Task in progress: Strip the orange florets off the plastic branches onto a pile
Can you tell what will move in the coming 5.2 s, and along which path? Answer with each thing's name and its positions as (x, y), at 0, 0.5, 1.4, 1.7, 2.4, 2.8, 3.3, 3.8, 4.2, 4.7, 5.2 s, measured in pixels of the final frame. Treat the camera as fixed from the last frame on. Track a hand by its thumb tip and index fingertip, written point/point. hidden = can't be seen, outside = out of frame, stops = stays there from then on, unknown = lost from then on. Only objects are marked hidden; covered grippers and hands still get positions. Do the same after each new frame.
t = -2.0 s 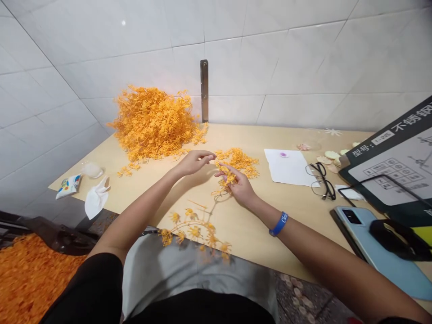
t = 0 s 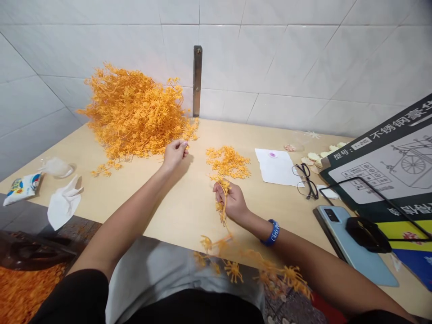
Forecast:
orange plastic flower branch: (233, 245) (217, 235) (196, 220) (202, 213) (208, 213) (206, 220) (209, 214) (214, 202) (218, 206) (202, 228) (196, 268)
left hand: (189, 144)/(191, 151) (223, 173)/(231, 169) (225, 174)/(226, 175) (224, 171)/(221, 172) (218, 161)/(226, 162) (206, 154)/(206, 164) (210, 161)/(212, 163) (221, 184)/(229, 166) (223, 185)/(226, 183) (193, 145)/(196, 149) (207, 161)/(211, 161)
right hand: (218, 182)/(215, 193) (212, 179)/(219, 193) (214, 179)/(215, 187) (220, 175)/(213, 187) (212, 184)/(224, 197) (204, 199)/(221, 205) (220, 183)/(216, 189) (221, 173)/(218, 171) (218, 175)/(215, 178) (204, 210)/(204, 212) (212, 187)/(203, 181)

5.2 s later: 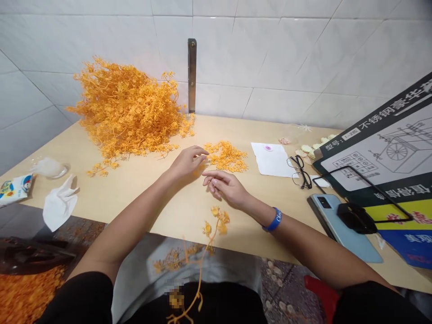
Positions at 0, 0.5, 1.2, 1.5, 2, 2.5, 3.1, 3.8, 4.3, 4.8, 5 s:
orange plastic flower branch: (199, 257) (175, 253) (195, 275) (186, 213) (204, 206) (196, 212) (200, 214) (190, 215) (186, 215) (188, 230) (188, 227)
left hand: (205, 154)/(210, 155) (180, 137)/(188, 140) (190, 275)/(193, 287) (193, 199)/(199, 202) (194, 196)/(210, 201) (191, 192)/(192, 205) (198, 198)/(193, 215) (189, 192)/(196, 205) (182, 194)/(197, 187) (193, 200)/(194, 221) (193, 200)/(193, 220)
right hand: (212, 179)/(202, 174) (204, 242)/(193, 226) (217, 283)/(196, 251) (203, 202)/(193, 185) (218, 181)/(205, 172) (205, 189)/(204, 196) (238, 150)/(238, 159) (201, 178)/(191, 186) (196, 207)/(195, 218) (217, 209)/(228, 218) (225, 207)/(236, 216)

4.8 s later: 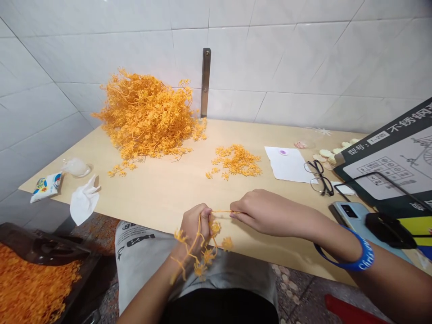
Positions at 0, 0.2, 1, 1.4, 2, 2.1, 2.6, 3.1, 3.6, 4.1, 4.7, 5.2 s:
orange plastic flower branch: (205, 232) (204, 230) (206, 228) (203, 224) (207, 227) (206, 227) (214, 228) (210, 225) stops
left hand: (208, 203)/(209, 224) (209, 203)/(207, 223) (213, 204)/(206, 221) (207, 200)/(206, 219) (210, 201)/(207, 220) (211, 202)/(207, 222) (218, 208)/(208, 223) (214, 203)/(211, 222) (212, 202)/(210, 220) stops
right hand: (233, 213)/(244, 223) (242, 211)/(253, 222) (255, 201)/(256, 213) (265, 170)/(253, 174) (226, 190)/(226, 196) (230, 192)/(239, 200) (270, 202)/(278, 217) (262, 154)/(248, 146) (258, 153)/(228, 145) (258, 159)/(233, 139) (233, 206)/(223, 162) (233, 196)/(224, 183)

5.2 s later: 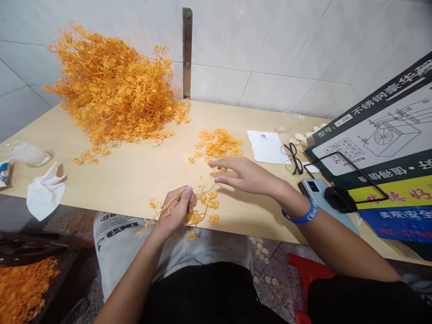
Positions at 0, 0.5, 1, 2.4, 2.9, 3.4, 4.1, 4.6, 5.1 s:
orange plastic flower branch: (190, 207) (195, 202) (186, 200) (179, 192) (171, 193) (170, 189) (172, 187) (167, 190) (161, 184)
left hand: (192, 187)/(190, 208) (196, 188)/(192, 208) (181, 173)/(188, 190) (187, 188)/(188, 181) (180, 188)/(181, 191) unknown
right hand: (213, 179)/(205, 166) (228, 155)/(223, 164) (221, 153)/(209, 146) (191, 178)/(191, 182) (186, 185)/(187, 196) (185, 193)/(194, 201) (183, 185)/(188, 187) (192, 188)/(189, 190) (193, 188)/(181, 191)

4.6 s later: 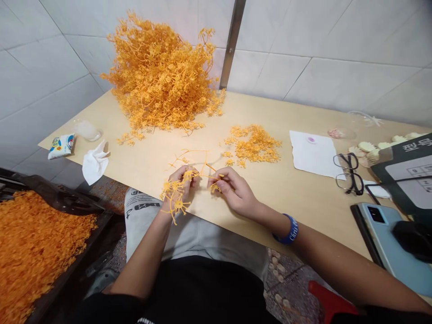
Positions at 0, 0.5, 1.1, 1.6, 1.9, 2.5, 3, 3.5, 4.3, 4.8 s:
orange plastic flower branch: (191, 180) (188, 173) (222, 189) (214, 174) (208, 164) (203, 164) (199, 165) (252, 95) (275, 70) outside
right hand: (217, 183)/(213, 184) (219, 184)/(207, 185) (229, 162)/(229, 162) (218, 168)/(218, 170) (219, 169)/(219, 179) (211, 169)/(214, 172) (201, 166)/(200, 169) (283, 88)/(281, 104) (291, 90)/(288, 98) (365, 59)/(388, 62)

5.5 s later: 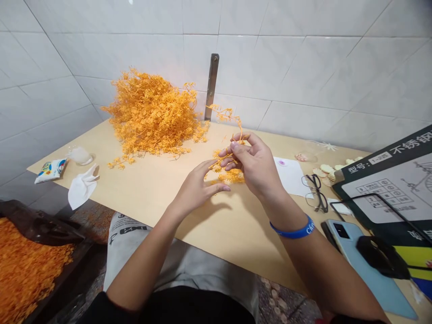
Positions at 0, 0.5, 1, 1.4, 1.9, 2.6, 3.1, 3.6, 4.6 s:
orange plastic flower branch: (231, 135) (254, 108) (269, 125) (239, 154) (217, 180) (233, 167) (256, 159) (226, 206) (277, 199)
left hand: (231, 183)/(226, 161) (229, 186)/(226, 208) (212, 182)/(216, 181) (187, 157)/(212, 153) (213, 172)/(216, 168) (214, 195)/(219, 211) (205, 192)/(207, 178) (222, 194)/(230, 184) (123, 163)/(131, 174)
right hand: (229, 140)/(234, 142) (270, 124)/(276, 128) (291, 118)/(278, 125) (255, 140)/(249, 154) (205, 188)/(203, 166) (253, 167)/(238, 170) (251, 151)/(264, 166) (219, 197)/(237, 209) (271, 181)/(299, 204)

